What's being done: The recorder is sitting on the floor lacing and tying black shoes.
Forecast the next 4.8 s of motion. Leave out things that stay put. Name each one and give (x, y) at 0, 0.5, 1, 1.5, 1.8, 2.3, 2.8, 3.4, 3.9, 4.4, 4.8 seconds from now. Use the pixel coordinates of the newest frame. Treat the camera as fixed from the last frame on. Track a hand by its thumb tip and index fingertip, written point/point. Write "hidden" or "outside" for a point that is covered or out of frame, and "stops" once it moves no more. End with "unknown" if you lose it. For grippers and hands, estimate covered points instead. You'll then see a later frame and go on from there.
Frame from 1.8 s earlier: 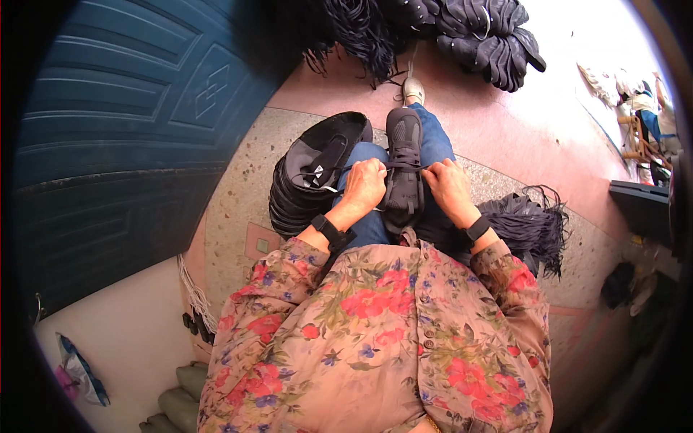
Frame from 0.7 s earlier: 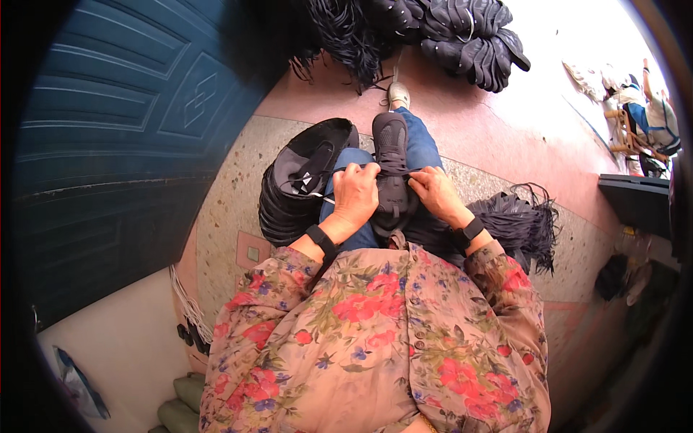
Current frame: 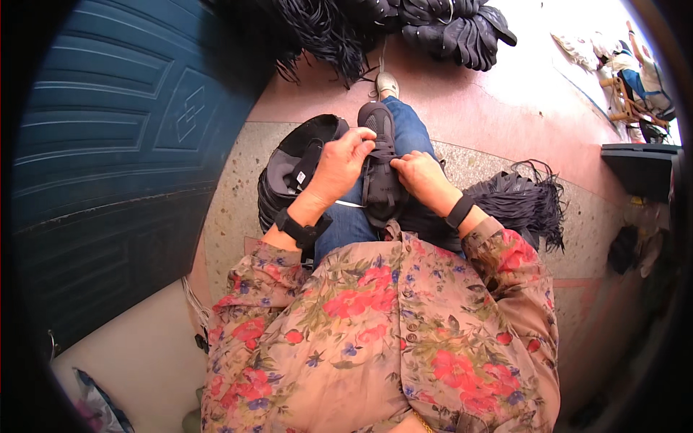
black shoelace: (381, 155) (403, 160) (386, 166) (386, 163) (387, 162) (389, 162) (382, 162) (376, 164) (376, 160) (360, 157) (341, 170)
left hand: (371, 145)/(371, 137) (374, 167)/(369, 167) (382, 164)/(372, 167) (377, 169)/(378, 164) (376, 166)/(379, 158) (381, 176)/(381, 155) (376, 185)/(371, 178) (381, 190)/(380, 182) (370, 172)/(370, 166) (298, 136)/(305, 137) (158, 158)/(166, 157)
right hand: (400, 173)/(399, 171) (460, 115)/(454, 121) (396, 174)/(396, 160) (399, 174)/(394, 155) (398, 175)/(394, 154) (405, 171)/(403, 158) (401, 169)/(395, 173) (387, 170)/(387, 170) (392, 164)/(388, 158) (402, 160)/(398, 155) (413, 148)/(409, 142)

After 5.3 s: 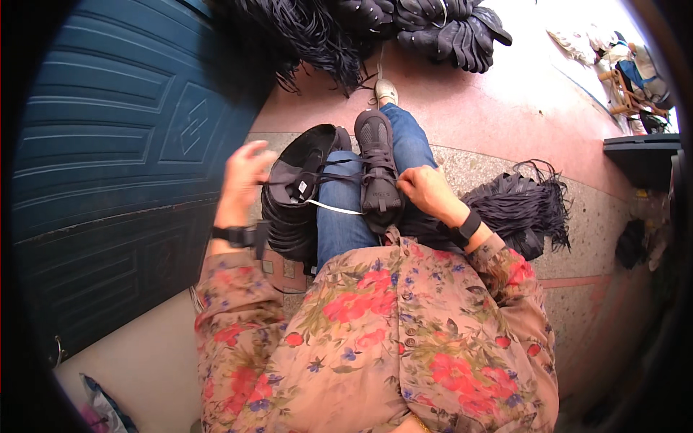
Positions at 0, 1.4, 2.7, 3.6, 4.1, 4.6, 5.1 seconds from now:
black shoelace: (357, 176) (376, 174) (394, 170) (375, 167) (369, 169) (379, 170) (383, 168)
left hand: (271, 154)/(269, 143) (209, 150)/(215, 150) (389, 175)/(388, 171) (360, 159)/(358, 155) (335, 179)/(344, 171) (373, 180)/(372, 169) (380, 171)/(371, 181)
right hand: (400, 185)/(404, 184) (574, 191)/(566, 193) (405, 169)/(406, 159) (390, 166)/(382, 162) (391, 172)/(384, 157) (396, 183)/(401, 174) (387, 173)/(396, 181)

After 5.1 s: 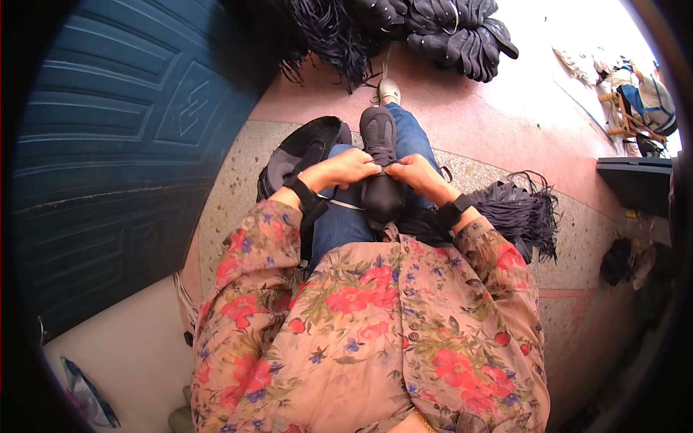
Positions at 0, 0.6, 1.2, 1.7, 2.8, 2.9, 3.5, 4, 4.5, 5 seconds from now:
black shoelace: (382, 166) (380, 169) (382, 172) (382, 169) (383, 169) (383, 170) (408, 169) (397, 164) (384, 164) (380, 160)
left hand: (381, 168)/(371, 177) (221, 135)/(219, 138) (257, 148)/(259, 141) (356, 178)/(353, 177) (361, 182)/(355, 175) (363, 182)/(357, 175) (412, 165)/(416, 146) (409, 145)/(404, 125) (360, 157)/(366, 132) (356, 167)/(357, 156)
right hand: (388, 170)/(396, 179) (519, 165)/(515, 171) (488, 178)/(481, 180) (411, 174)/(411, 172) (406, 181)/(413, 176) (407, 182)/(413, 178) (404, 183)/(405, 182) (424, 157)/(421, 153) (432, 151)/(428, 157) (376, 182)/(377, 178)

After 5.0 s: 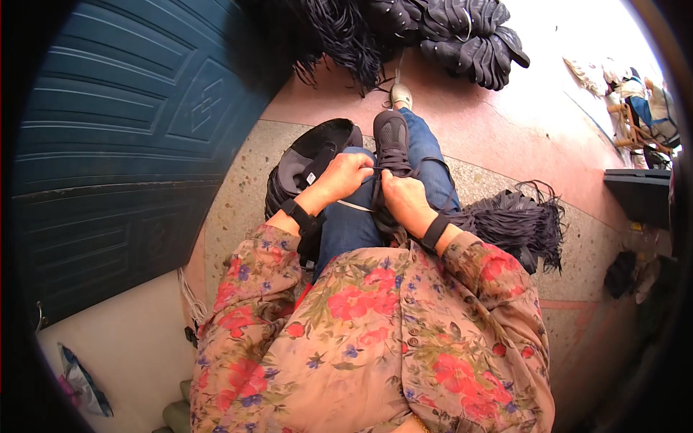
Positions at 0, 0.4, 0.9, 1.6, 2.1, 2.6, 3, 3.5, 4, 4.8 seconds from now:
black shoelace: (393, 165) (388, 165) (435, 161) (390, 173) (393, 177) (392, 176) (394, 174) stops
left hand: (368, 171)/(371, 160) (361, 169)/(361, 162) (410, 182)/(415, 167) (219, 100)/(228, 100) (360, 185)/(364, 182) (364, 191)/(364, 193) (373, 185)/(370, 185) (376, 182)/(372, 183) (378, 181)/(374, 183) (384, 186)/(378, 184)
right hand: (388, 186)/(389, 182) (385, 185)/(389, 186) (605, 44)/(619, 92) (471, 160)/(469, 159) (423, 187)/(423, 188) (418, 184)/(417, 187) (419, 185)/(420, 180) (419, 185)/(423, 188) stops

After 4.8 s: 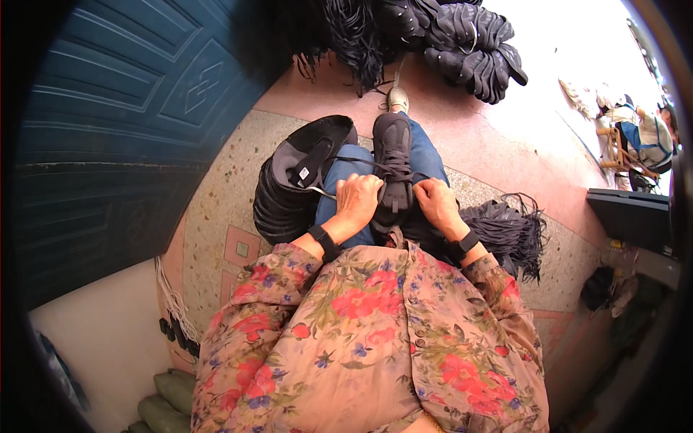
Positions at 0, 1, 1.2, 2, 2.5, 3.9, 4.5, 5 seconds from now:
black shoelace: (393, 172) (409, 174) (403, 169) (394, 171) (384, 174) (426, 166) (393, 176) (391, 178)
left hand: (382, 186)/(375, 184) (408, 165)/(406, 161) (419, 145)/(413, 137) (366, 172)/(376, 161) (348, 174)/(351, 166) (398, 130)/(402, 138) (361, 186)/(360, 180) (366, 191)/(364, 188)
right hand: (415, 189)/(419, 191) (411, 195)/(409, 190) (406, 193)/(408, 191) (407, 192)/(406, 201) (389, 191)/(385, 191) (523, 126)/(512, 120) (421, 195)/(420, 197) (418, 187)/(416, 188)

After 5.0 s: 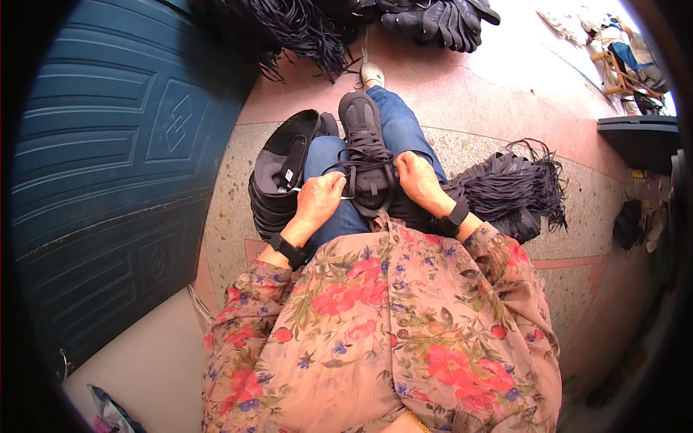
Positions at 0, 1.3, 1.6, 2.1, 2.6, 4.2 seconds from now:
black shoelace: (367, 159) (366, 148) (366, 136) (365, 158) (365, 158) hidden
black shoe upper: (285, 153) hidden hidden (291, 158) (240, 168) (378, 145)
black shoelace: hidden hidden hidden hidden (499, 156) (435, 173)
left hand: (344, 180)/(343, 177) (360, 182)/(358, 180) (361, 123)/(361, 124) (280, 147)/(272, 137) (213, 163)/(206, 176) (371, 190)/(364, 173)
right hand: (399, 160)/(399, 163) (391, 175)/(392, 174) (373, 119)/(377, 111) (441, 197)/(436, 188) (584, 117)/(579, 93) (443, 135)/(441, 134)

